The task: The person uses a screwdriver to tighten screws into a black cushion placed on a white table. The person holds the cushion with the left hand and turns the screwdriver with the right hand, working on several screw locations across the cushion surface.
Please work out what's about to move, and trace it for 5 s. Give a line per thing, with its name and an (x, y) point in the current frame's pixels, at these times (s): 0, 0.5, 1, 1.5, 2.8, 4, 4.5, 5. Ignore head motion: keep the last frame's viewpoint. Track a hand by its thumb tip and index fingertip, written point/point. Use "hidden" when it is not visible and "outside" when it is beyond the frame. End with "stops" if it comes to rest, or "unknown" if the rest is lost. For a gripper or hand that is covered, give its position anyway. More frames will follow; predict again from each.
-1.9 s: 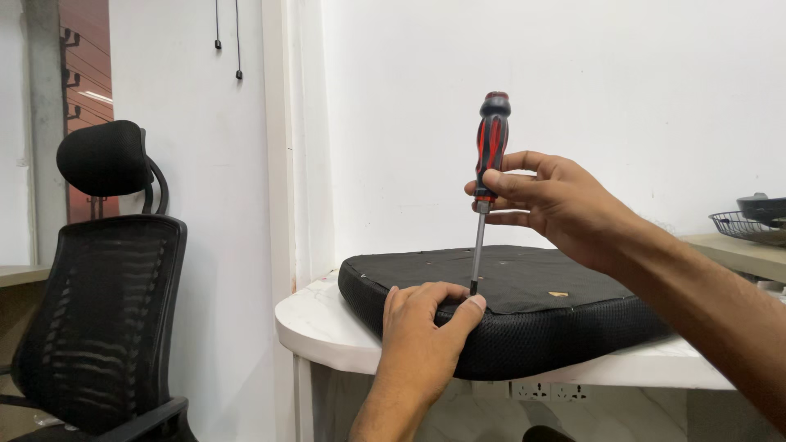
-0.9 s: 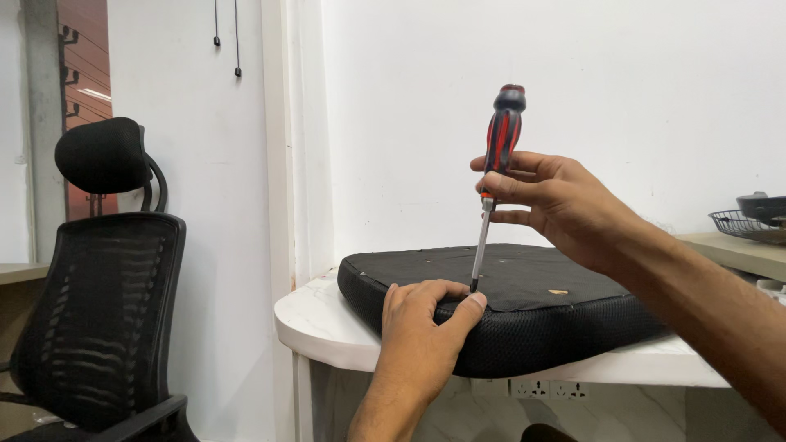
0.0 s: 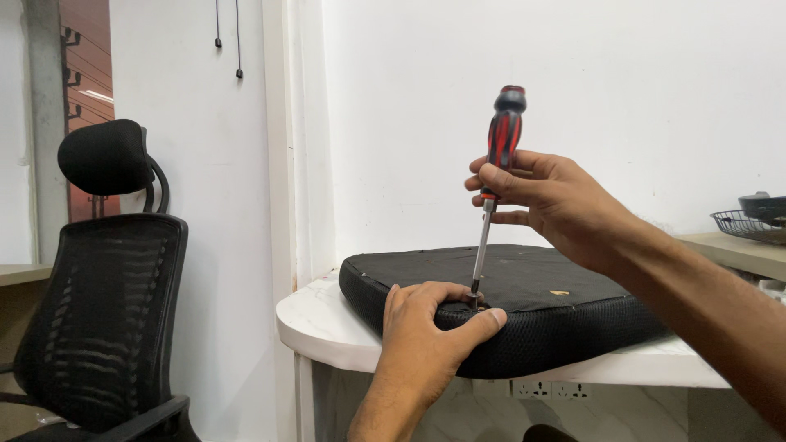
red and black screwdriver: (495, 184) (493, 184) (491, 183) (494, 181) (540, 194) (503, 184) (498, 180) (496, 185)
left hand: (502, 319)/(472, 308) (489, 307)/(468, 303) (481, 299)/(473, 304) stops
right hand: (491, 175)/(478, 174) (491, 182)/(480, 173) (487, 178)/(475, 168) (492, 175)/(476, 174) (539, 192)/(527, 172) (498, 170)/(488, 180) (496, 172)/(488, 163) (484, 178)/(481, 179)

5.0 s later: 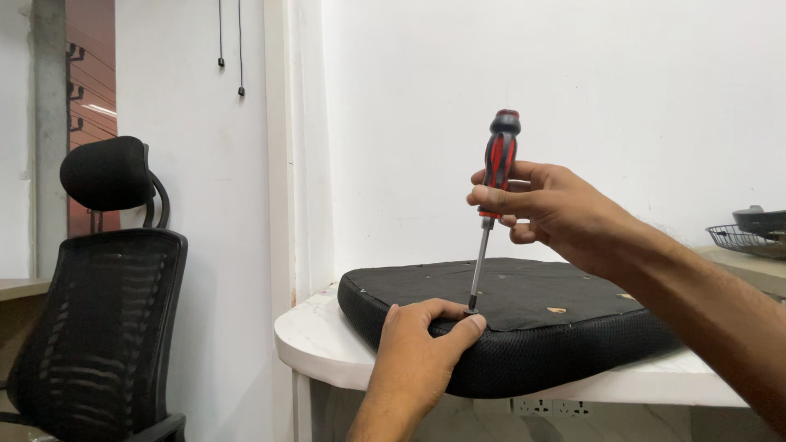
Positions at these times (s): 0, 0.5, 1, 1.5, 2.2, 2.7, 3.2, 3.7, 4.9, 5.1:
red and black screwdriver: (493, 203) (495, 198) (502, 213) (502, 217) (482, 214) (503, 208) (500, 202) (496, 204) (513, 197) (548, 170)
small screw with washer: (470, 313) (471, 312) (472, 313) (477, 319) (479, 317) (473, 316) (474, 313) (474, 315) (472, 308) (479, 271)
left hand: (481, 318)/(470, 322) (484, 319)/(471, 322) (482, 318)/(471, 325) (478, 328)/(475, 325) (486, 325)/(476, 325) (481, 321)/(468, 313) (480, 320)/(471, 317) (484, 321)/(472, 322) (486, 318)/(467, 318) (495, 278)/(483, 287)
right hand: (481, 196)/(478, 196) (489, 199)/(490, 196) (498, 196)/(497, 201) (492, 195)/(496, 220) (470, 196)/(481, 207) (486, 188)/(490, 196) (493, 190)/(493, 197) (485, 189)/(491, 183) (502, 186)/(479, 190) (542, 159)/(531, 165)

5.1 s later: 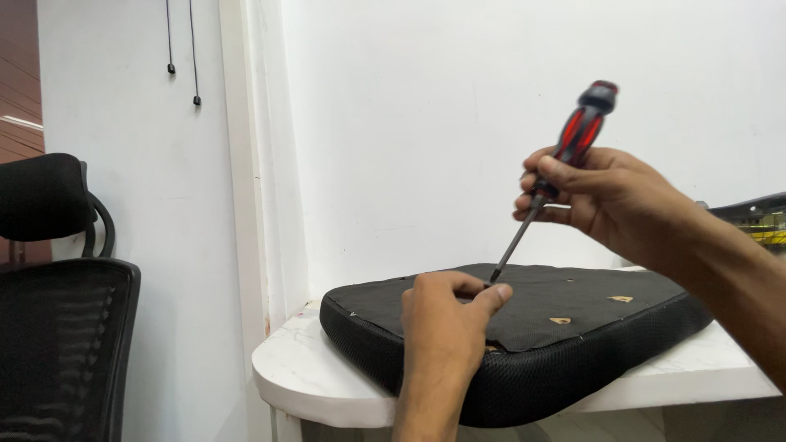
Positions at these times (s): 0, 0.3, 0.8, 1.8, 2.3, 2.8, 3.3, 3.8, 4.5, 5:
red and black screwdriver: (551, 179) (645, 180) (615, 252) (694, 262) (665, 264) (700, 273) (744, 301) (690, 285) (679, 268) (685, 266)
black seat cushion: (516, 333) (516, 333) (516, 333) (509, 334) (500, 345) (518, 350) (532, 351) (505, 348) stops
small screw with washer: (488, 286) (549, 271) (563, 278) hidden hidden hidden hidden hidden hidden hidden
left hand: (506, 294)/(492, 303) (562, 282)/(550, 290) (594, 287)/(552, 267) (485, 402)/(505, 354) (347, 328)/(303, 353) (324, 345)/(282, 388) (322, 316)/(298, 329) (412, 335)/(309, 374) (373, 338)/(318, 367) (386, 337)/(342, 368)
right hand: (547, 169)/(532, 174) (593, 171)/(585, 175) (569, 273)/(580, 279) (669, 280)/(702, 288) (645, 279)/(673, 288) (683, 292)/(708, 298) (731, 329)/(735, 317) (651, 285)/(670, 300) (653, 281)/(678, 287) (672, 286)/(692, 283)

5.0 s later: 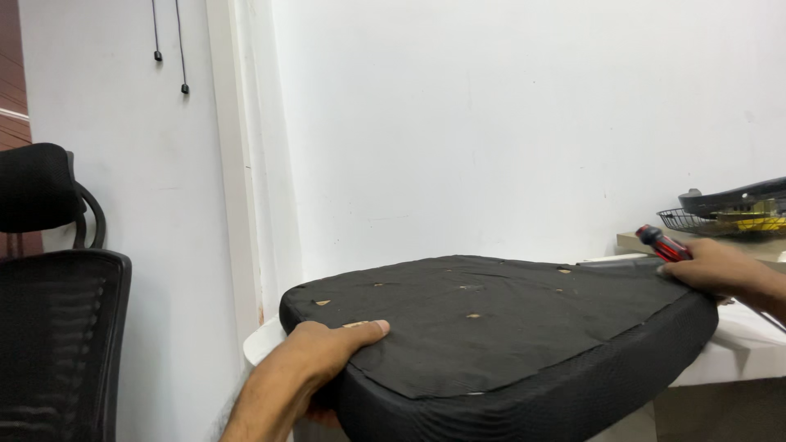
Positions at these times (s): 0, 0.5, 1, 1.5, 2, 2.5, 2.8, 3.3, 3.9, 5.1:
red and black screwdriver: (675, 254) (698, 285) (703, 289) (664, 289) (668, 307) (613, 275) (600, 271) (624, 227) (613, 206) (600, 211)
black seat cushion: (497, 340) (484, 328) (466, 331) (463, 334) (454, 339) stops
left hand: (375, 325)/(332, 356) (320, 308)/(313, 306) (460, 300)/(436, 296) (589, 303)/(561, 305) (575, 305)/(544, 301) (564, 306)/(557, 294) (563, 308)/(562, 297) (568, 301)/(562, 293) (563, 304)/(567, 294) (566, 304)/(568, 296)
right hand: (662, 274)/(681, 271) (692, 304)/(710, 303) (697, 301)/(710, 310) (636, 295)/(654, 305) (617, 286)/(647, 312) (579, 282)/(601, 294) (574, 286)/(599, 290) (613, 208)/(611, 199) (617, 181)/(618, 170) (598, 188)/(603, 175)

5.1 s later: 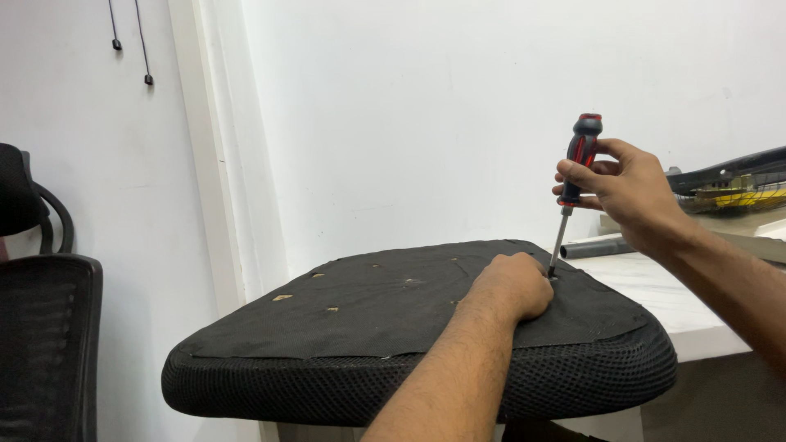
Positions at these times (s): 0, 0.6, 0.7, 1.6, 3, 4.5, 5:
red and black screwdriver: (571, 192) (565, 195) (568, 195) (545, 189) stops
right hand: (568, 169)/(574, 155) (561, 186)/(564, 173) (564, 183)/(559, 178) (542, 190)/(544, 184) (537, 202)/(543, 185) (544, 204)/(552, 186) (556, 195)/(551, 182)

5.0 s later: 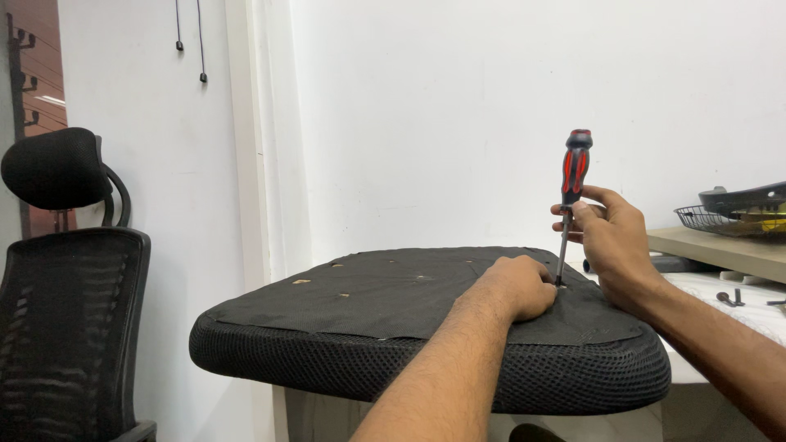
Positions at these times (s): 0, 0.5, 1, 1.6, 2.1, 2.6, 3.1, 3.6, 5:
left hand: (541, 291)/(547, 284) (543, 291)/(547, 283) (544, 290)/(547, 283) (558, 281)/(563, 276) (535, 249)/(536, 247) (560, 292)/(552, 280) stops
right hand: (576, 204)/(574, 191) (560, 213)/(576, 198) (564, 213)/(577, 196) (564, 206)/(582, 193) (560, 213)/(583, 198) (561, 211)/(569, 203) (566, 212)/(575, 199) (572, 206)/(582, 188) (568, 206)/(577, 186)

